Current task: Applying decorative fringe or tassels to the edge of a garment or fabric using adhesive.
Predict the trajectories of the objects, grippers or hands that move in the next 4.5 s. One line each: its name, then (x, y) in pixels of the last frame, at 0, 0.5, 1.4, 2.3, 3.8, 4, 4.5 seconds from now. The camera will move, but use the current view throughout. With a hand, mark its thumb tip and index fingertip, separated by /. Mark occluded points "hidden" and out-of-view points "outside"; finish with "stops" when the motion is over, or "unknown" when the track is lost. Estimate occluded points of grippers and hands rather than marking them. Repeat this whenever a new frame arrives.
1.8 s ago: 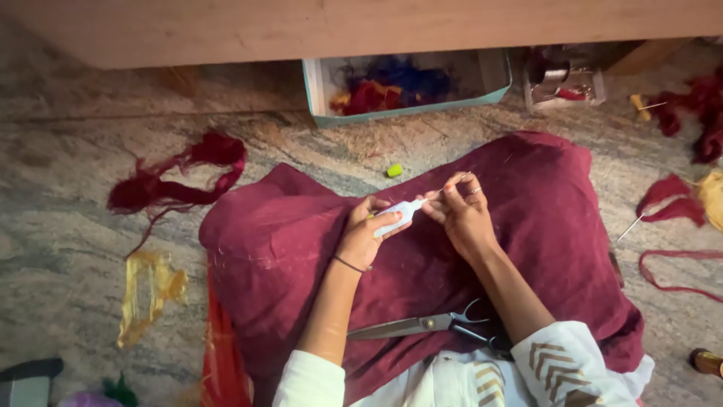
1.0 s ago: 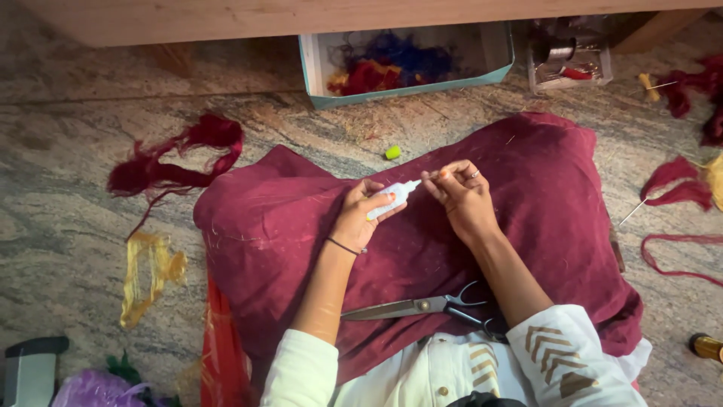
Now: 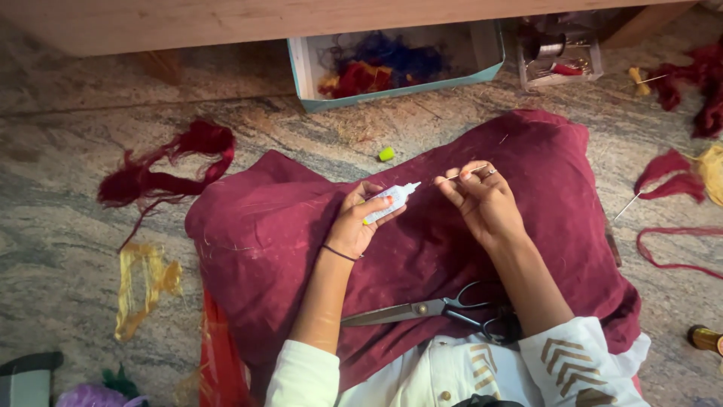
thin metal needle: (465, 172) (449, 177) (448, 181) (458, 178) (480, 172) (482, 169) (486, 167)
right hand: (466, 173)/(465, 171) (455, 169)/(455, 168) (450, 174)/(451, 173) (459, 174)/(461, 174) (476, 169)/(478, 169) (478, 168)/(478, 170) (483, 165)/(484, 166)

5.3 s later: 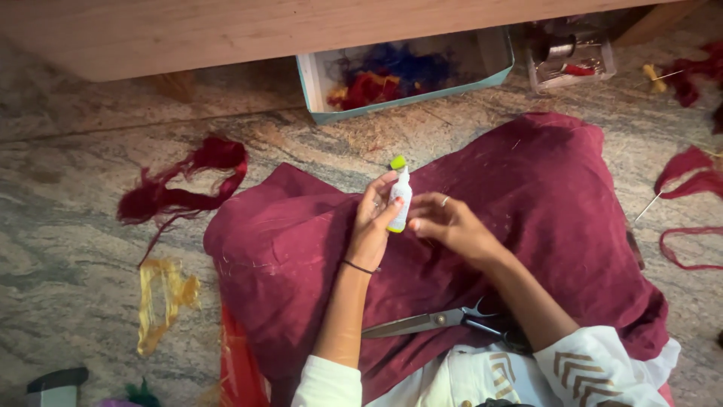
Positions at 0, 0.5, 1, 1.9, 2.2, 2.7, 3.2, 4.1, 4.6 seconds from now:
white glue bottle with yellow base: (400, 202) (416, 208) (414, 213) (415, 213) (470, 188) (619, 178) (660, 157) (643, 152) (657, 155)
left hand: (400, 200)/(395, 176) (413, 204)/(414, 186) (415, 204)/(419, 191) (417, 206)/(423, 193) (414, 201)/(414, 181) (411, 200)/(415, 187) (413, 199)/(416, 188) (412, 202)/(416, 193) (415, 204)/(419, 195)
right hand: (414, 224)/(410, 206) (410, 219)/(404, 208) (409, 223)/(406, 209) (410, 224)/(407, 210) (464, 200)/(467, 181) (608, 180)/(625, 172) (656, 154)/(685, 139) (644, 144)/(634, 139) (632, 157)/(639, 151)

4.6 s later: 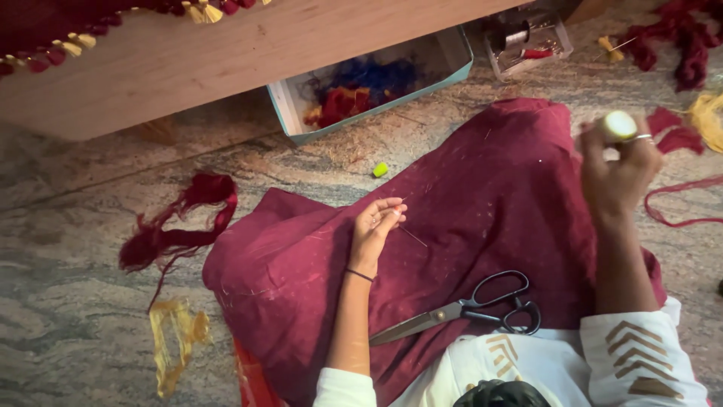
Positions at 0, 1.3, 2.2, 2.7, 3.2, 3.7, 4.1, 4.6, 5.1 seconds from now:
white glue bottle with yellow base: (613, 128) (596, 172) (491, 129) (316, 152) (167, 169) (94, 124) outside outside outside
red and gold saree with tassels: (73, 23) (73, 23) (73, 23) (73, 23) (73, 23) outside outside outside outside
left hand: (396, 211)/(400, 201) (400, 213)/(402, 203) (416, 218)/(415, 208) (152, 182)/(143, 173) outside outside outside outside outside
right hand: (591, 134)/(596, 127) (574, 179)/(582, 168) (523, 84)/(485, 111) (309, 160)/(305, 152) (158, 179)/(153, 176) (85, 135)/(80, 142) outside outside outside

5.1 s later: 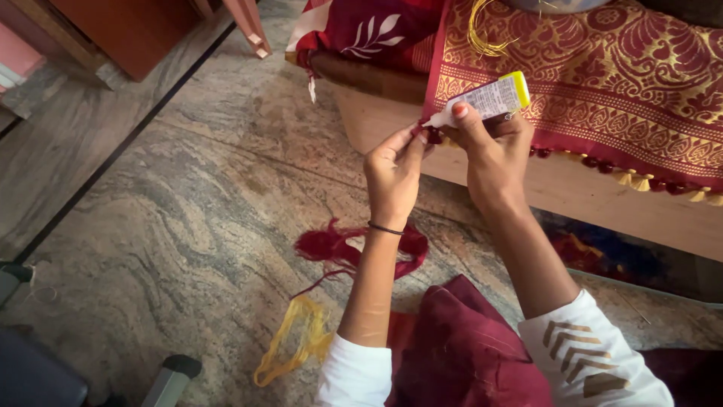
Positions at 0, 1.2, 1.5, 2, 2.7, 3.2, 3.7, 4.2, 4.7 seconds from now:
right hand: (462, 106)/(456, 107) (450, 110)/(447, 109) (456, 107)/(453, 105) (448, 111)/(449, 109) (465, 108)/(463, 108) (454, 110)/(455, 112) (454, 112)/(456, 114) (466, 111)/(468, 109) (462, 116)/(461, 117)

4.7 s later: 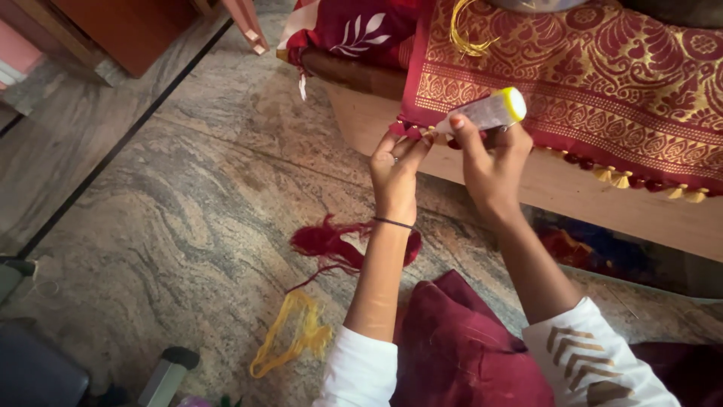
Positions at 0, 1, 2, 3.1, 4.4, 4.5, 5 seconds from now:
white glue bottle with yellow base: (485, 113) (486, 116) (491, 118) (515, 119) (530, 127) (525, 129) (522, 132)
red and gold saree with tassels: (567, 93) (569, 94) (568, 97) (577, 93) (592, 93) (594, 94) (602, 95)
left hand: (425, 139)/(419, 119) (424, 138)/(420, 125) (437, 144)/(436, 135) (455, 143)/(447, 121) (460, 150)/(447, 124) (464, 150)/(447, 119) (466, 150)/(460, 135)
right hand: (459, 115)/(458, 116) (455, 118)/(460, 115) (464, 120)/(464, 119) (487, 120)/(490, 121) (505, 127)/(504, 127) (497, 128)/(499, 127) (492, 129)/(496, 128)

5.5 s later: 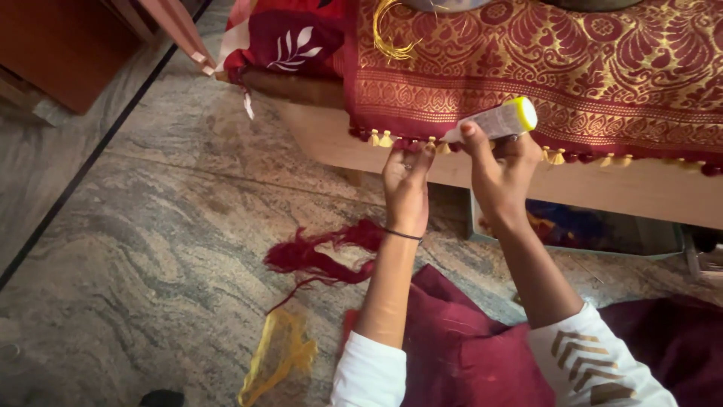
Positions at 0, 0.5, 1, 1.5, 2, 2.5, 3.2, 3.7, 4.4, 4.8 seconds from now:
white glue bottle with yellow base: (495, 121) (474, 128) (504, 126) (516, 128) (516, 126) (508, 143) (519, 131) (523, 136) (531, 142) (521, 145)
red and gold saree with tassels: (537, 79) (536, 80) (539, 80) (541, 78) (552, 80) (551, 79) (552, 81) (551, 81) (548, 85) (556, 85)
left hand: (427, 150)/(421, 141) (426, 152)/(422, 139) (425, 151)/(420, 134) (423, 151)/(417, 137) (414, 157)/(428, 134) (418, 159)/(431, 144) (420, 160)/(434, 150) (414, 158)/(431, 140) (435, 165)/(446, 153) (438, 166)/(451, 152)
right hand: (470, 123)/(471, 125) (443, 131)/(447, 130) (473, 126)/(474, 126) (480, 131)/(484, 131) (485, 129)/(487, 132) (475, 142)/(477, 140) (484, 132)/(488, 130) (491, 135)/(494, 135) (503, 143)/(500, 144) (492, 146)/(493, 144)

